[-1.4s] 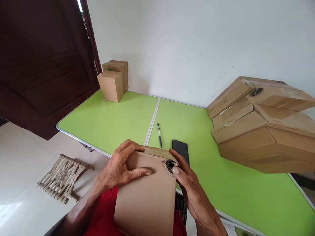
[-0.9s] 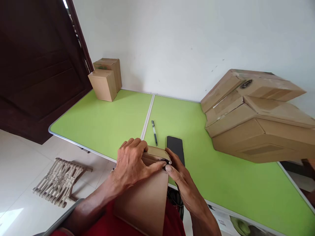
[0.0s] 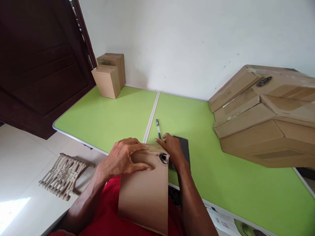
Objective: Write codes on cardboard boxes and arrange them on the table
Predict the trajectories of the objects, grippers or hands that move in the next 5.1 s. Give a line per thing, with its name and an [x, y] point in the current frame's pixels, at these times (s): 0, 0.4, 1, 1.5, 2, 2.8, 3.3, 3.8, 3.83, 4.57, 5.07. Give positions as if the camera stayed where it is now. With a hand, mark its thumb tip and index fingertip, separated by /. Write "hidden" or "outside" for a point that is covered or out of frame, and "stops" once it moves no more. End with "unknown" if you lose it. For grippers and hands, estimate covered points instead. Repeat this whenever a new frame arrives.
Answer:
plain cardboard box with a corner hole: [144, 189] [143, 188] [144, 189] [143, 189] [143, 186] [143, 179] [143, 182] [142, 187] [142, 187] [134, 188] [143, 187]
black and clear pen: [158, 128] [188, 127] [210, 178] [213, 172] [169, 124] [164, 131] stops
black smartphone: [183, 149] [183, 149] [183, 149] [183, 149] [183, 149] [179, 150] [189, 156] [206, 168] [203, 169] [163, 179] [200, 168]
left hand: [149, 167]/[148, 150] [148, 164]/[148, 149] [148, 163]/[148, 149] [148, 163]/[148, 149] [148, 163]/[148, 148] [147, 160]/[147, 148] [146, 159]/[147, 147] [144, 153]/[146, 147] [144, 152]/[146, 147] [144, 150]/[147, 147] [143, 149]/[146, 146]
right hand: [156, 138]/[161, 142] [168, 138]/[169, 141] [166, 157]/[164, 157] [170, 160]/[169, 165] [161, 134]/[162, 137] [171, 160]/[187, 161] unknown

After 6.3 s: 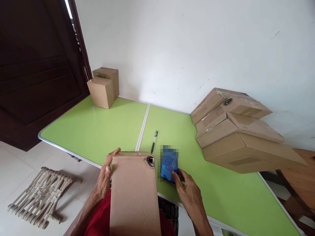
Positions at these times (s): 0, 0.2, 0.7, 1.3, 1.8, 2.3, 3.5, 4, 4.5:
plain cardboard box with a corner hole: [134, 195] [135, 194] [130, 186] [312, 223] [282, 178] hidden hidden hidden [237, 183]
plain taped cardboard box with a corner hole: [101, 92] [101, 92] [101, 92] [101, 92] [101, 92] [101, 92] [113, 104] [104, 140] [149, 155]
left hand: [107, 165]/[119, 150] [109, 174]/[116, 154] unknown
right hand: [173, 171]/[174, 169] [170, 182]/[173, 170] [140, 209]/[145, 179] outside unknown

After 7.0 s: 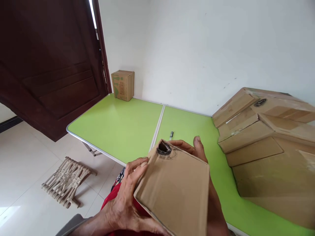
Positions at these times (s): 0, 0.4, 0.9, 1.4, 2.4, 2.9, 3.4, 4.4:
plain taped cardboard box with a corner hole: [175, 190] [174, 216] [170, 224] [170, 220] [177, 213] [169, 219] [178, 217] [173, 206]
black and clear pen: [171, 136] [171, 136] [171, 136] [171, 136] [249, 182] hidden hidden [172, 141]
left hand: outside/[144, 164] outside/[148, 169] [169, 200]/[174, 186] [161, 196]/[170, 188] outside/[173, 180] outside/[173, 180] outside/[171, 180] outside/[163, 178]
right hand: [198, 139]/[168, 145] [189, 178]/[165, 170] [184, 194]/[173, 190] [177, 192]/[168, 188] [217, 163]/[214, 164] unknown

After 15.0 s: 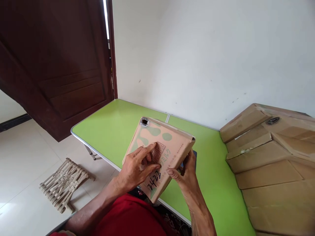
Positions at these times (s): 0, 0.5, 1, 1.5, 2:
green-printed coconut cardboard box: [157, 156] [158, 190] [154, 201] [159, 195] [154, 189]
left hand: [160, 166]/[158, 143] [139, 153]/[134, 131] [150, 168]/[151, 153] [143, 156]/[144, 154] [136, 153]/[138, 154]
right hand: [168, 165]/[184, 143] [183, 189]/[171, 168] [173, 169]/[180, 152] [156, 156]/[156, 160] [166, 150]/[168, 151]

